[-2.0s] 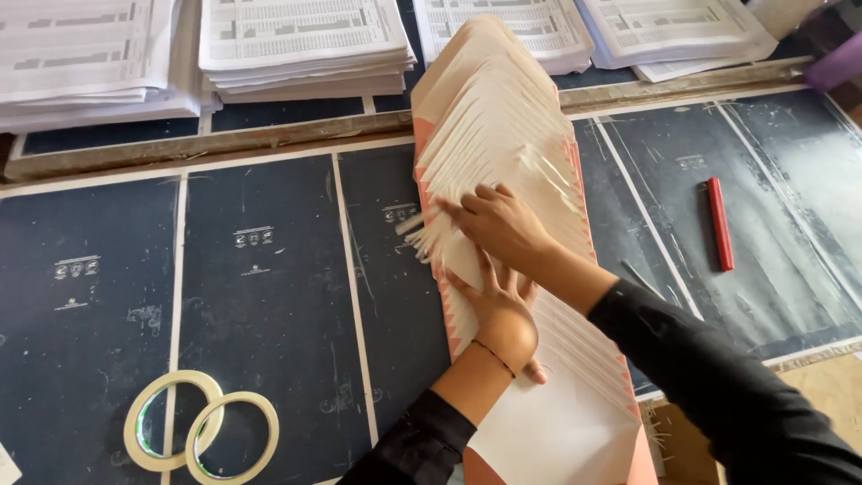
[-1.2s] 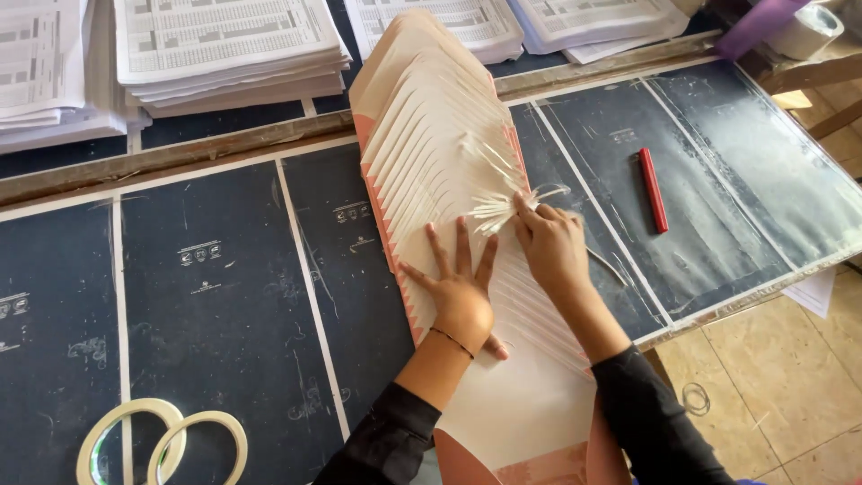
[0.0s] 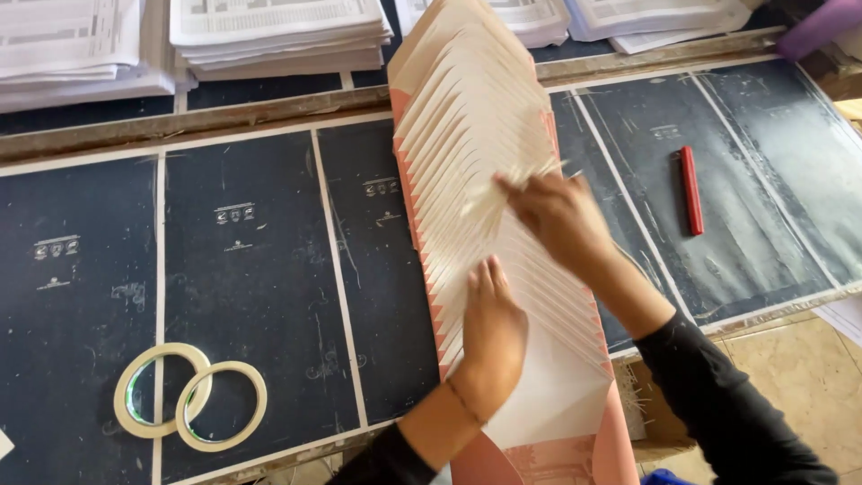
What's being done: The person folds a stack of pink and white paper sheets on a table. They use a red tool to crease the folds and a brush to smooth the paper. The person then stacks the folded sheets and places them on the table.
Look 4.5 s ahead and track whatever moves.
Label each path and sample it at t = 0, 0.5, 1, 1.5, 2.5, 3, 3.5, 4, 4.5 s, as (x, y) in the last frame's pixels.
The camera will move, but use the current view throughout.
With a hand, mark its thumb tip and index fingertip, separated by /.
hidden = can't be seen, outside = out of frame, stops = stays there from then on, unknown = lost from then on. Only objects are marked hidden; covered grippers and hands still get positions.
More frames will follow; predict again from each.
bunch of white tape backing strips: (498, 198) (422, 218) (512, 203) (435, 298) (445, 331) (793, 288) (759, 374) (686, 393) hidden
left hand: (507, 311)/(499, 279) (499, 345)/(506, 305) (522, 402)/(515, 364) (525, 421)/(516, 375) (517, 419)/(513, 382) (622, 454)/(526, 371) (580, 443)/(524, 364) (605, 450)/(527, 353) (578, 432)/(524, 345)
right hand: (512, 207)/(507, 200) (442, 222)/(425, 196) (552, 204)/(530, 176) (453, 295)/(437, 268) (460, 329)/(437, 306) (773, 312)/(772, 268) (721, 373)/(705, 380) (770, 354)/(798, 367) (575, 159)/(572, 136)

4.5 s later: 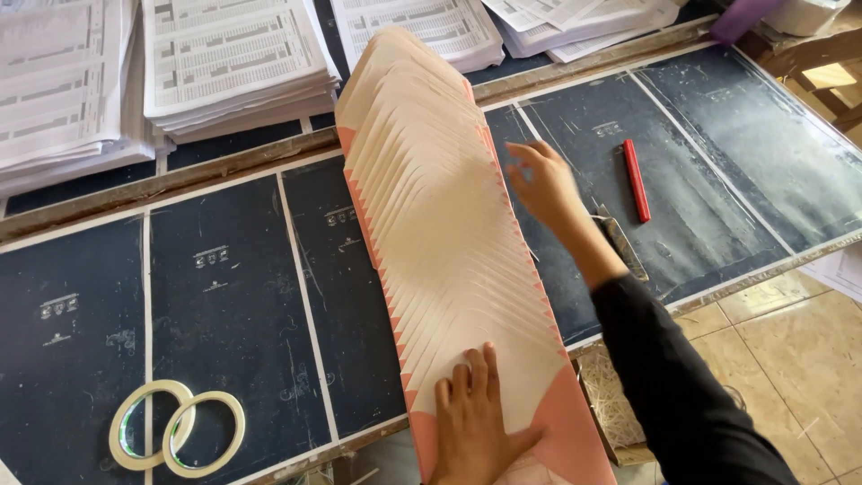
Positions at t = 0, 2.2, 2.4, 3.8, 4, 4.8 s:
fanned stack of pink and white envelopes: (461, 290) (539, 299) (515, 305) (570, 253) (533, 280) (534, 289)
left hand: (550, 426)/(485, 346) (496, 366)/(509, 344) (483, 387)/(500, 336) unknown
right hand: (512, 167)/(508, 146) (681, 273)/(671, 271) (714, 276)/(755, 256) (488, 319)/(479, 282) (451, 347)/(449, 307) (570, 288)/(562, 272)

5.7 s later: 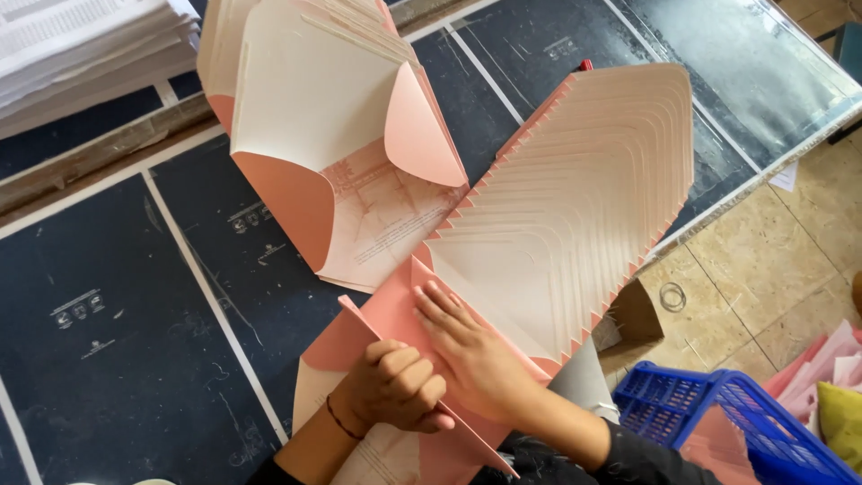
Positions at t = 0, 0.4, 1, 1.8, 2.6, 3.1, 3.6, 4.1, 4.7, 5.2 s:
fanned stack of pink and white envelopes: (505, 276) (506, 272) (513, 275) (520, 272) (524, 259) (528, 259) (527, 256) (533, 255) (543, 255) (536, 254)
left hand: (448, 428)/(437, 379) (492, 354)/(469, 329) (472, 413)/(460, 367) (475, 413)/(472, 362) (516, 347)/(502, 312) (492, 394)/(481, 347) (524, 335)/(512, 297) (520, 378)/(501, 318) (524, 342)/(521, 302) (538, 311)/(534, 268)
right hand: (429, 349)/(412, 308) (557, 257)/(541, 231) (455, 342)/(425, 298) (473, 333)/(443, 291) (611, 225)/(577, 209) (468, 326)/(443, 286) (601, 227)/(571, 220) (467, 316)/(451, 274) (536, 256)/(509, 233) (576, 216)/(562, 190)

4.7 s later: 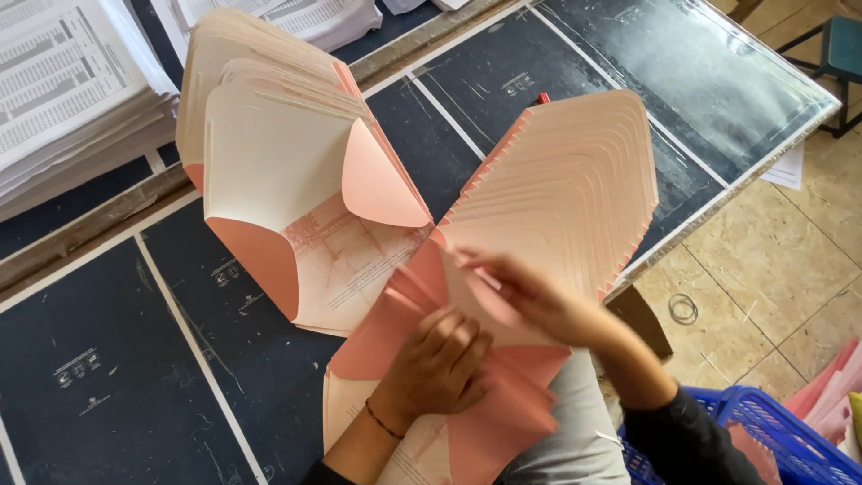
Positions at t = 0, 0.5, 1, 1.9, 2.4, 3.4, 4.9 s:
fanned stack of pink and white envelopes: (505, 290) (505, 286) (502, 284) (508, 280) (516, 276) stops
left hand: (491, 377)/(488, 336) (507, 345)/(501, 301) (505, 339)/(507, 300) (523, 332)/(512, 296) (519, 378)/(506, 329) (529, 379)/(510, 324) (566, 322)/(545, 270)
right hand: (499, 290)/(471, 270) (545, 245)/(529, 221) (514, 256)/(491, 248) (597, 223)/(561, 212) (480, 303)/(455, 272) (489, 290)/(457, 267) (607, 196)/(574, 193)

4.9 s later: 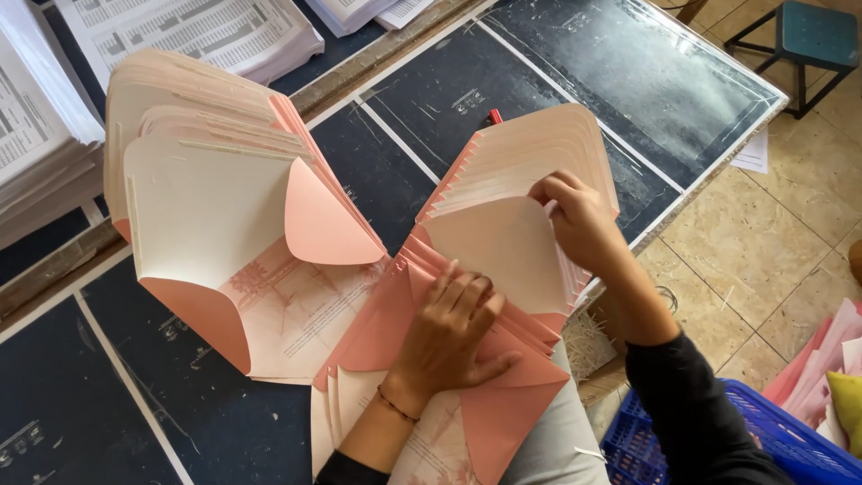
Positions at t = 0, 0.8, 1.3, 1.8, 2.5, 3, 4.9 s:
left hand: (523, 352)/(500, 298) (517, 332)/(496, 292) (530, 323)/(499, 290) (519, 323)/(503, 296) (521, 349)/(494, 309) (529, 309)/(511, 280) unknown
right hand: (562, 211)/(529, 210) (560, 204)/(538, 195) (509, 238)/(474, 228) (489, 276)/(474, 263) (482, 270)/(447, 246) (573, 200)/(550, 187) unknown

